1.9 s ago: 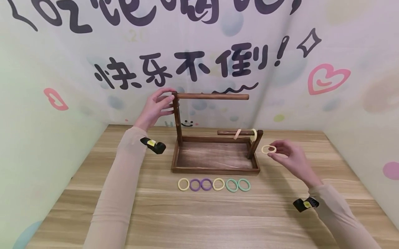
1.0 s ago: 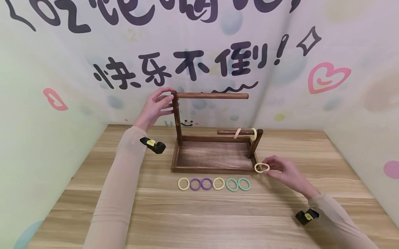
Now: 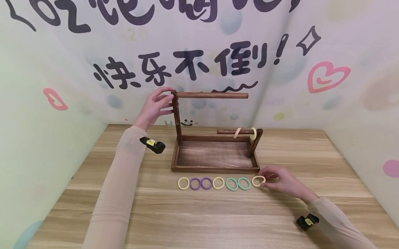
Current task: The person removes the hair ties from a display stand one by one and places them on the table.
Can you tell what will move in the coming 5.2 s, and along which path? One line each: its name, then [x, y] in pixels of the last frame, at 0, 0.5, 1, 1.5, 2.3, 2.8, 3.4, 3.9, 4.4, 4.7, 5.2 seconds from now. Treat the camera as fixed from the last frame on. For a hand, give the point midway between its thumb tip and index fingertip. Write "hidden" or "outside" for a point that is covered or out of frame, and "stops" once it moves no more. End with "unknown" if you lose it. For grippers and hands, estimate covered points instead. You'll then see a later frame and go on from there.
left hand: [173, 93] [173, 93] [173, 92] [169, 101] [169, 117] [177, 128] [194, 132] [208, 132] [221, 130] [228, 129] [238, 131]
right hand: [258, 182] [257, 182] [264, 161] [265, 139] [261, 131] stops

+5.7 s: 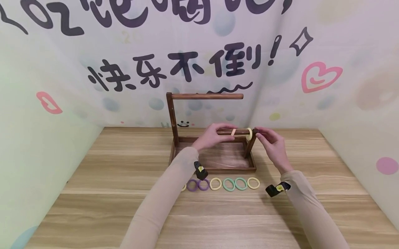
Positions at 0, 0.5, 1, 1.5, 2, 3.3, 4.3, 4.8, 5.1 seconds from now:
pink hair tie: [233, 133] [228, 132] [220, 131] [210, 132] [202, 138] [183, 165] [166, 178] [168, 180] [169, 181]
left hand: [235, 133] [231, 132] [222, 130] [212, 132] [203, 137] [185, 164] [169, 177] stops

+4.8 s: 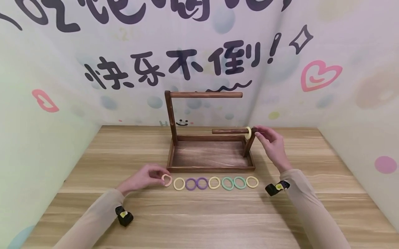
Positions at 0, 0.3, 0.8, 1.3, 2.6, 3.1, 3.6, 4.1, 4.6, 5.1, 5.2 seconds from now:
left hand: [167, 179] [168, 179] [167, 178] [168, 169] [193, 151] [208, 132] [225, 122] [242, 127] [250, 130] stops

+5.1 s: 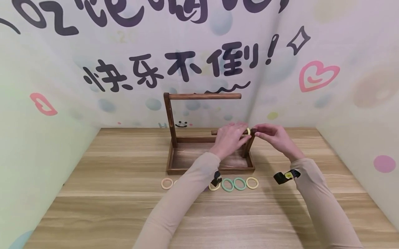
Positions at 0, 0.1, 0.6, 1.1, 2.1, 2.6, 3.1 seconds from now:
pale yellow hair tie: [249, 132] [248, 132] [241, 130] [231, 131] [212, 134] [201, 133] [188, 136]
left hand: [249, 131] [248, 131] [242, 131] [232, 129] [213, 130] [200, 131] [188, 133]

